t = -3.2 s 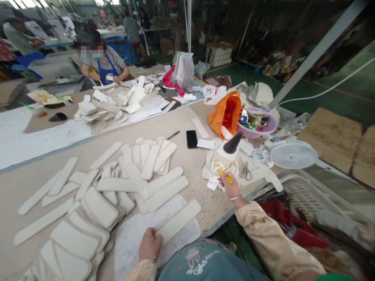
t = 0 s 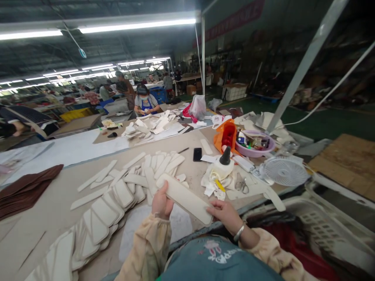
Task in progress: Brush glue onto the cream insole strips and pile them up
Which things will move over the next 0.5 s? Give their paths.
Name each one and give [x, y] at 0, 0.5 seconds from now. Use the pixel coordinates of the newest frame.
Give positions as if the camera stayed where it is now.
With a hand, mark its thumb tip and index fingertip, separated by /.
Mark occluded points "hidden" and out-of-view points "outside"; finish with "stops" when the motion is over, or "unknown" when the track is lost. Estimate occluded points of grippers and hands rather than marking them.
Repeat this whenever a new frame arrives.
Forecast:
cream insole strip: [185, 199] [198, 207]
left hand: [167, 180]/[171, 179] [185, 182]/[190, 180]
right hand: [206, 209]/[206, 209] [199, 202]/[203, 208]

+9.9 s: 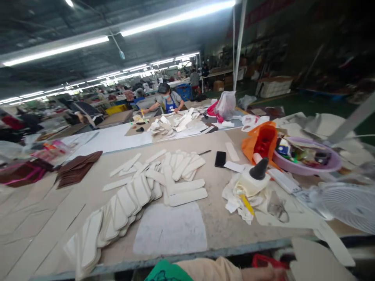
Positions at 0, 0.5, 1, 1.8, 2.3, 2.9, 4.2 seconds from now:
stack of cream insole strips: hidden [203, 235] [172, 215] [176, 219] [180, 224] [187, 225] [187, 211]

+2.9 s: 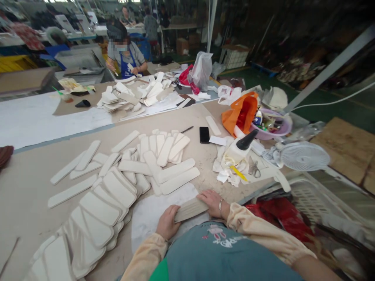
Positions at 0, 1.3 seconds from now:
stack of cream insole strips: [190, 209] [187, 195]
left hand: [177, 223]/[181, 208] [174, 207]/[175, 197]
right hand: [209, 208]/[199, 197] [205, 191]/[196, 188]

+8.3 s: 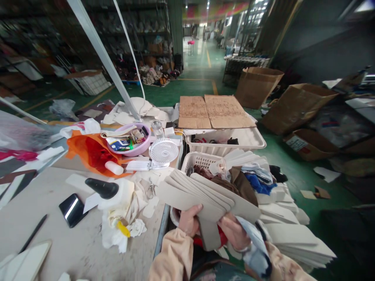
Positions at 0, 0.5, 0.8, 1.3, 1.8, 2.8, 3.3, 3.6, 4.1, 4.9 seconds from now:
stack of cream insole strips: [205, 201] [194, 197] [177, 199] [163, 217] [162, 235] hidden outside outside outside outside
blue and white cloth: [255, 247] [259, 217] [259, 217] hidden hidden hidden hidden hidden hidden hidden
left hand: [200, 207]/[194, 194] [188, 205]/[182, 193] [176, 208]/[172, 195] [158, 228]/[152, 210] [167, 240]/[161, 219] unknown
right hand: [228, 215]/[220, 210] [224, 200]/[222, 198] [205, 219]/[202, 218] [210, 235]/[190, 214] [167, 234]/[164, 204] outside outside outside outside outside

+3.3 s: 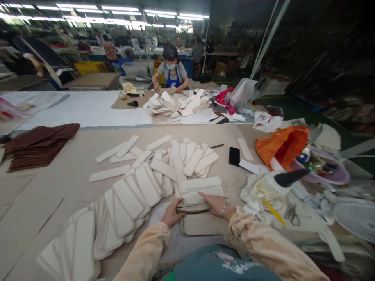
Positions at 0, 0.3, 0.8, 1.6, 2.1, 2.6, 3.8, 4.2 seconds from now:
stack of cream insole strips: [195, 205] [202, 203] [204, 199] [205, 196] [216, 223] [215, 226] [218, 227] [218, 227]
left hand: [184, 215]/[184, 200] [184, 212]/[186, 201] [186, 210]/[190, 198] [189, 201]/[187, 194] [200, 222]/[195, 214] [202, 241]/[198, 210] unknown
right hand: [214, 208]/[201, 193] [229, 207]/[218, 195] [232, 205]/[220, 188] [220, 198]/[221, 191] [235, 222]/[234, 214] [233, 246]/[230, 210] [282, 224]/[281, 212] [280, 216]/[275, 209]

